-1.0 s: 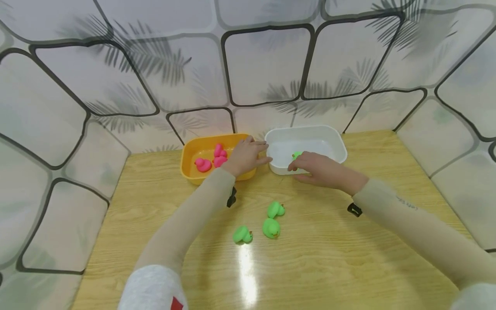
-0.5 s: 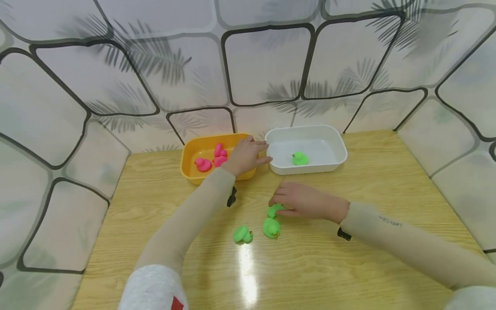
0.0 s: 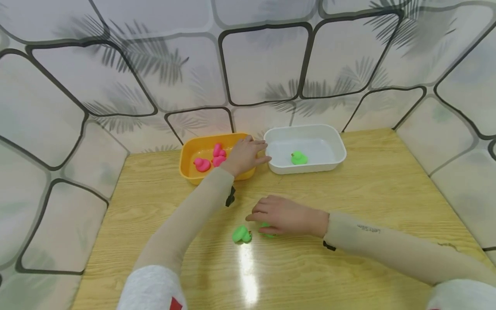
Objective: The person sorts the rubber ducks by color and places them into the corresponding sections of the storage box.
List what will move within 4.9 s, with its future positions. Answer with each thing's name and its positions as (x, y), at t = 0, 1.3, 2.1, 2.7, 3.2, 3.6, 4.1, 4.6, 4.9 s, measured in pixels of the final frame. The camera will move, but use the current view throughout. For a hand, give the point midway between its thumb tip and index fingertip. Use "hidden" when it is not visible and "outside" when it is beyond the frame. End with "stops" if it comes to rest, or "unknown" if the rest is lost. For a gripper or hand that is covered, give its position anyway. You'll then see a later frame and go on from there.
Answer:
green rubber duck: (242, 235) (242, 237) (249, 237) (265, 219) (289, 181) (309, 154) (324, 139) (319, 156) (319, 156)
right hand: (253, 226) (241, 239) (249, 237) (263, 219) (289, 182) (309, 154) (324, 141) (322, 148) (314, 157)

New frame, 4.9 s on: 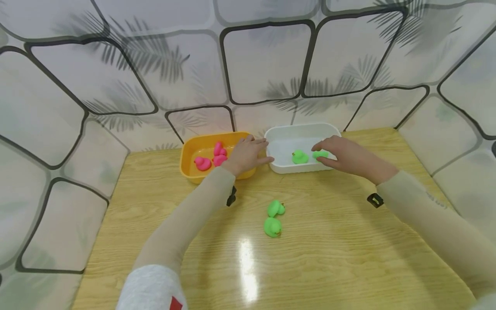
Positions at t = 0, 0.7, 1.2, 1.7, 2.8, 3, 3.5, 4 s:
green rubber duck: (273, 226) (273, 226) (273, 226) (272, 228) (284, 228) (289, 222) (301, 207) (309, 197)
right hand: (316, 157) (300, 181) (286, 207) (276, 228) (287, 229) (291, 223) (303, 209) (311, 198)

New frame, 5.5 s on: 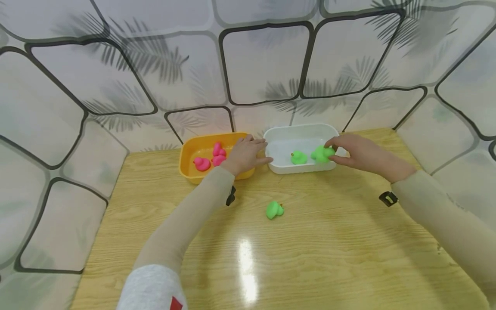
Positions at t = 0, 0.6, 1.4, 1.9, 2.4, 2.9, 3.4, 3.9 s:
green rubber duck: (322, 154) (310, 159) stops
green rubber duck: (274, 209) (274, 209) (274, 209) (274, 209) (274, 209) (273, 211) (280, 207) (292, 193)
right hand: (327, 156) (325, 144) (307, 174) (292, 198) (282, 208) (278, 210) (284, 206) (294, 194)

